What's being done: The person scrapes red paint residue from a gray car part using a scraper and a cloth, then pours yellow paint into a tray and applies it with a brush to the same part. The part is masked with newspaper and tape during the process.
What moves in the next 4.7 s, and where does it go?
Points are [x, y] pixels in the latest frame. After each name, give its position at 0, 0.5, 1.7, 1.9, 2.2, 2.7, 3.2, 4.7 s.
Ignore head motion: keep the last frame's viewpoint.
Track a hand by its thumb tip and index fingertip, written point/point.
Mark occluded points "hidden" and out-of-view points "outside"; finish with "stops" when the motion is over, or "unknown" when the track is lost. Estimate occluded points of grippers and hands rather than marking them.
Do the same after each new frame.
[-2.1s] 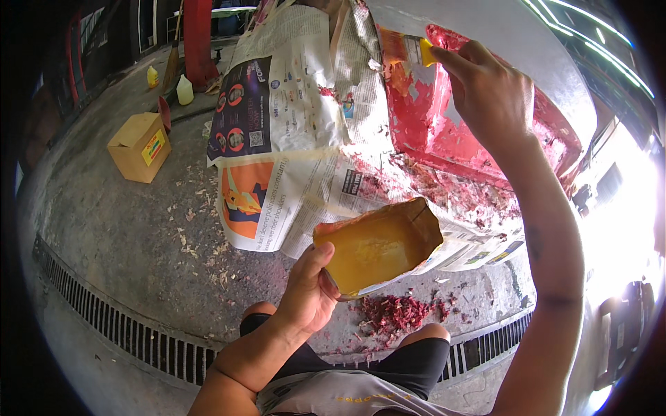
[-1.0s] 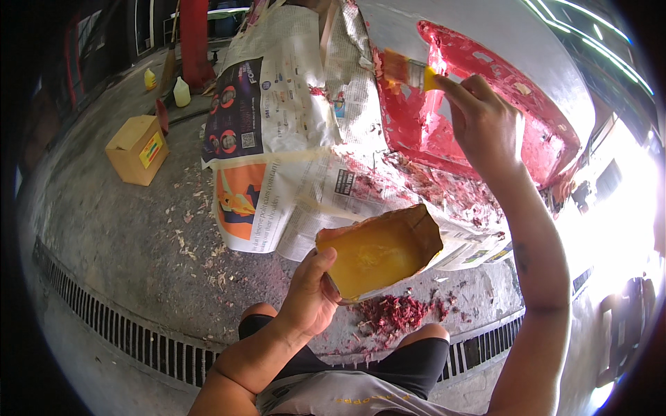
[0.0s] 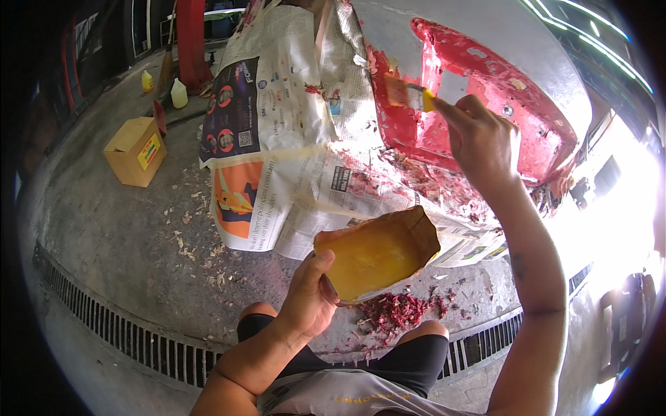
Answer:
yellow-handled paintbrush: [415, 97] [419, 112] [430, 109] [437, 96] [433, 90] [437, 94] [408, 138] [427, 148]
right hand: [448, 116]/[433, 105] [451, 134]/[432, 118] [459, 125]/[449, 116] [467, 121]/[459, 111] [461, 110]/[452, 102] [464, 124]/[461, 111] [436, 157]/[427, 146] [454, 172]/[443, 161]

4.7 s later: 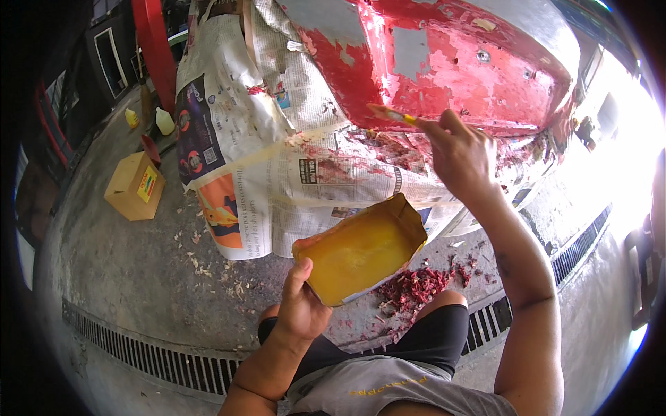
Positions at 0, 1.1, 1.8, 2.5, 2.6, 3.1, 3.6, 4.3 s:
yellow-handled paintbrush: [398, 116] [408, 126] [425, 219] [442, 212] [444, 201] [417, 113] [415, 112] [410, 137]
yellow cut plastic tray: [360, 251] [364, 250] [373, 247] [392, 243] [395, 244] [389, 243] [381, 246] [373, 250]
left hand: [304, 259]/[331, 237] [304, 258]/[328, 235] [324, 252]/[340, 230] [346, 244]/[360, 225] [347, 241]/[361, 223] [337, 248]/[354, 229] [326, 252]/[346, 233] [320, 256]/[339, 235]
right hand: [434, 136]/[419, 126] [444, 138]/[431, 133] [464, 215]/[456, 200] [464, 222]/[458, 206] [467, 212]/[461, 198] [443, 126]/[442, 123] [439, 122]/[441, 122] [437, 156]/[438, 150]

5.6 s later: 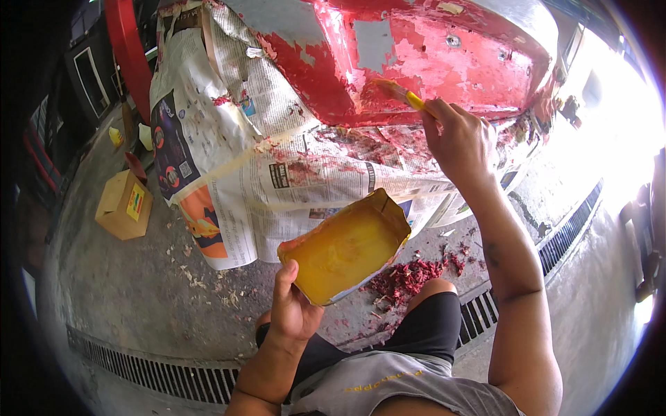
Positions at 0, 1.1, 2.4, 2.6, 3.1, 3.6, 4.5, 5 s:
yellow-handled paintbrush: [401, 95] [378, 118] [410, 118] [433, 112] [433, 128] [432, 106] [425, 102] [493, 138]
yellow cut plastic tray: [346, 248] [337, 252] [338, 249] [341, 247] [347, 243] [350, 242] [364, 245] [351, 250]
left hand: [289, 260]/[312, 237] [279, 267]/[300, 243] [279, 263]/[301, 238] [281, 261]/[303, 236] [285, 256]/[307, 231] [286, 254]/[309, 230] [303, 256]/[322, 228] [293, 263]/[310, 237]
right hand: [420, 113]/[424, 118] [421, 121]/[405, 114] [446, 125]/[439, 117] [466, 126]/[458, 122] [470, 131]/[460, 129] [467, 122]/[462, 118] [458, 118]/[452, 110] [518, 150]/[518, 143]

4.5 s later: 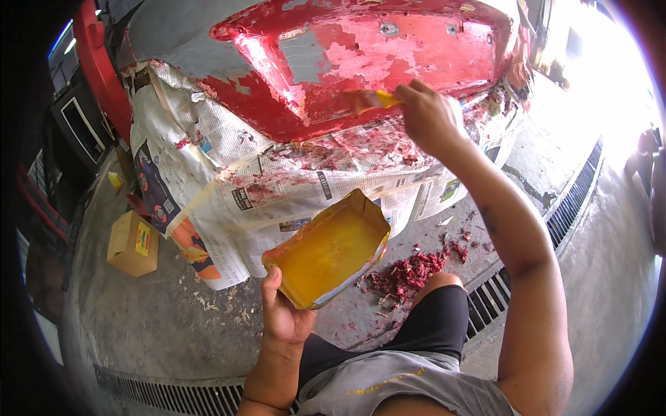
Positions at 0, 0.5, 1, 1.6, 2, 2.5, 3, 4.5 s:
yellow-handled paintbrush: [373, 99] [449, 118] [350, 231] [370, 243] [396, 222] [405, 122] [399, 113] [430, 95]
yellow cut plastic tray: [328, 251] [317, 257] [331, 257] [348, 253] [348, 246] [347, 247] [337, 256] [333, 255]
left hand: [269, 268]/[289, 239] [263, 275]/[280, 250] [281, 269]/[298, 243] [305, 265]/[318, 244] [303, 258]/[319, 237] [296, 264]/[314, 242] [286, 274]/[305, 251] [279, 275]/[299, 249]
right hand: [410, 107]/[402, 99] [479, 125]/[478, 117] [393, 214]/[384, 200] [416, 244]/[402, 233] [433, 233]/[424, 223] [436, 141]/[430, 128] [423, 124]/[416, 115] [451, 104]/[442, 99]

